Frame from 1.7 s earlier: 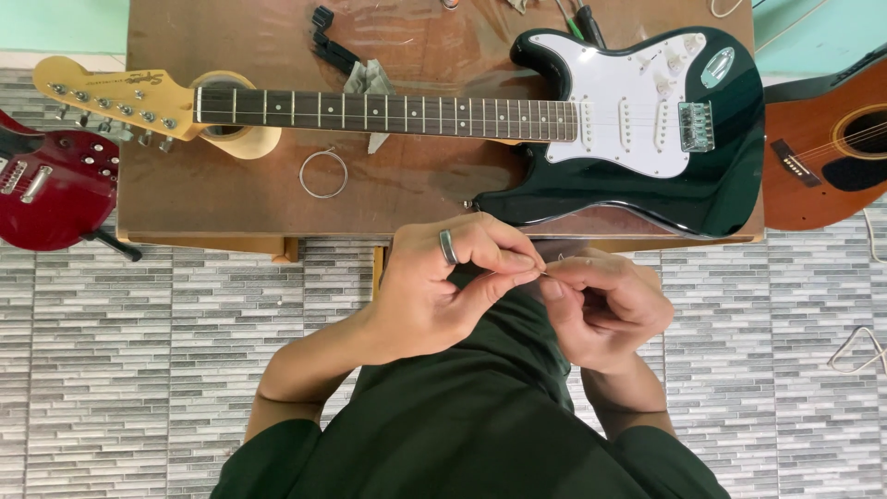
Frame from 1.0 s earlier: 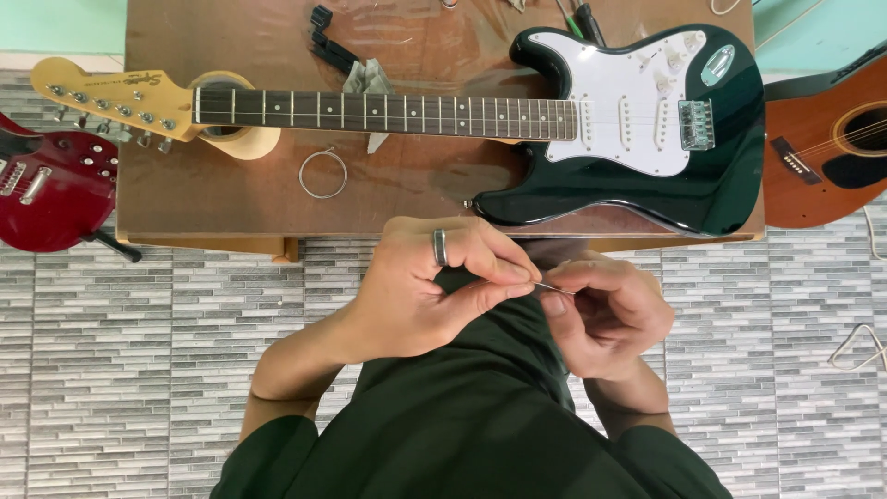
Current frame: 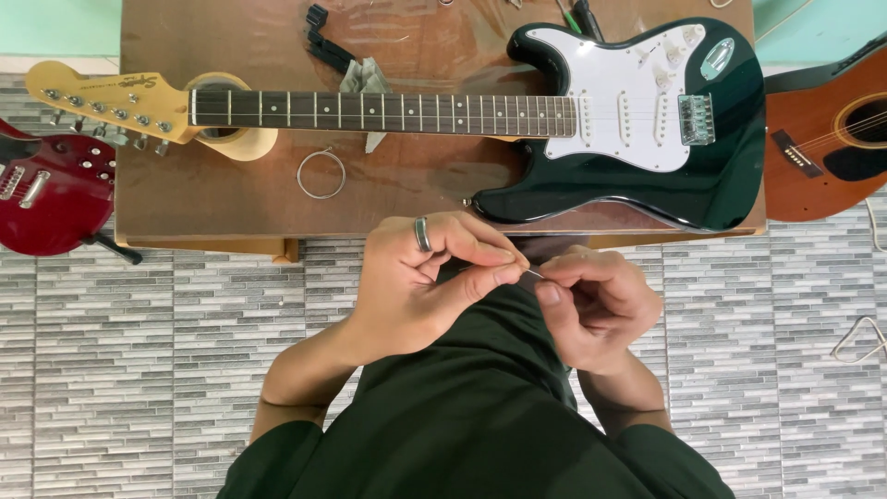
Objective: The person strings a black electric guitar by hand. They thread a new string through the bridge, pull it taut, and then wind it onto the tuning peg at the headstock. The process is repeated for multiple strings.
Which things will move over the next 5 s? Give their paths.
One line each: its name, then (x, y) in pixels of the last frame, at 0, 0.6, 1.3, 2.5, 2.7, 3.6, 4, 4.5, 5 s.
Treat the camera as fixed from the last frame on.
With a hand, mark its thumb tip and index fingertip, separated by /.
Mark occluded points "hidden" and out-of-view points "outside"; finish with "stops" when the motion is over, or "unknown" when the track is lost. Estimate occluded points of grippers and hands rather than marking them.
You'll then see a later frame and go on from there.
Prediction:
thin metal guitar string: (534, 273) (534, 269) (535, 272) (522, 279) (521, 275) (528, 279) (525, 282) (515, 267) (508, 278)
left hand: (520, 279)/(512, 263) (523, 271)/(533, 262) (519, 272)/(532, 272) (511, 287)/(520, 264) (517, 280)/(522, 267) (513, 286)/(521, 270) (518, 279)/(523, 271) (509, 277)/(518, 259) (505, 274)/(505, 271)
right hand: (538, 280)/(543, 269) (542, 265)/(540, 262) (542, 265)/(540, 269) (537, 274)/(534, 282) (537, 271)/(534, 275) (546, 280)/(538, 281) (533, 278)/(531, 283) (530, 264)/(529, 273) (511, 278)/(509, 284)

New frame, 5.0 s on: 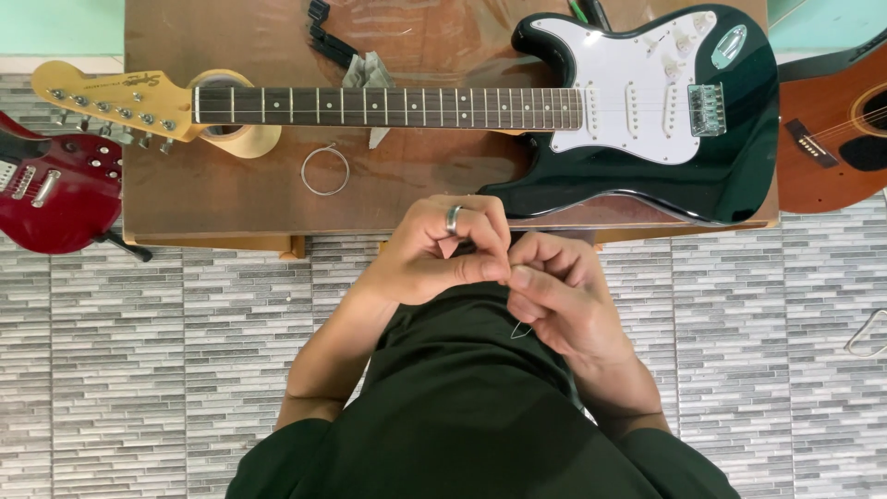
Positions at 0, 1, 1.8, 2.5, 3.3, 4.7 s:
thin metal guitar string: (511, 274) (512, 277) (513, 262) (515, 228) (530, 247) (516, 291)
left hand: (508, 271)/(508, 268) (506, 271)/(510, 270) (501, 257)/(508, 252) (493, 229)/(488, 215) (504, 243)/(492, 235) (510, 278)/(504, 265)
right hand: (515, 274)/(513, 280) (520, 270)/(515, 276) (524, 257)/(518, 268) (529, 242)/(524, 229) (532, 251)/(542, 240) (524, 281)/(529, 283)

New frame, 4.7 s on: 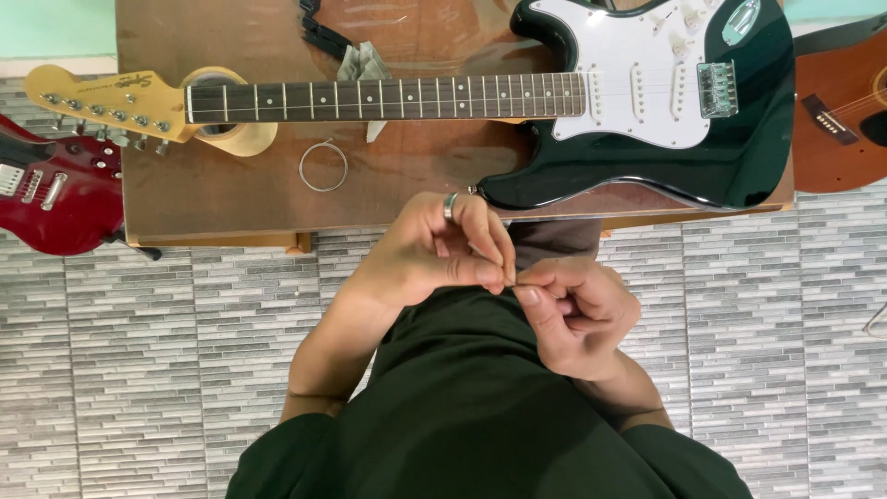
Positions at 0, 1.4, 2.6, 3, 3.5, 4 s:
thin metal guitar string: (513, 286) (525, 254) (512, 273) (523, 288) (529, 307) (521, 347)
left hand: (506, 274)/(499, 260) (515, 249)/(512, 237) (499, 265)/(492, 255) (525, 298)/(516, 282) (521, 316)/(511, 304) (523, 357)/(495, 343)
right hand: (521, 274)/(526, 277) (546, 255)/(540, 260) (533, 285)/(515, 277) (527, 299)/(527, 291) (538, 296)/(541, 308) (558, 319)/(558, 338)

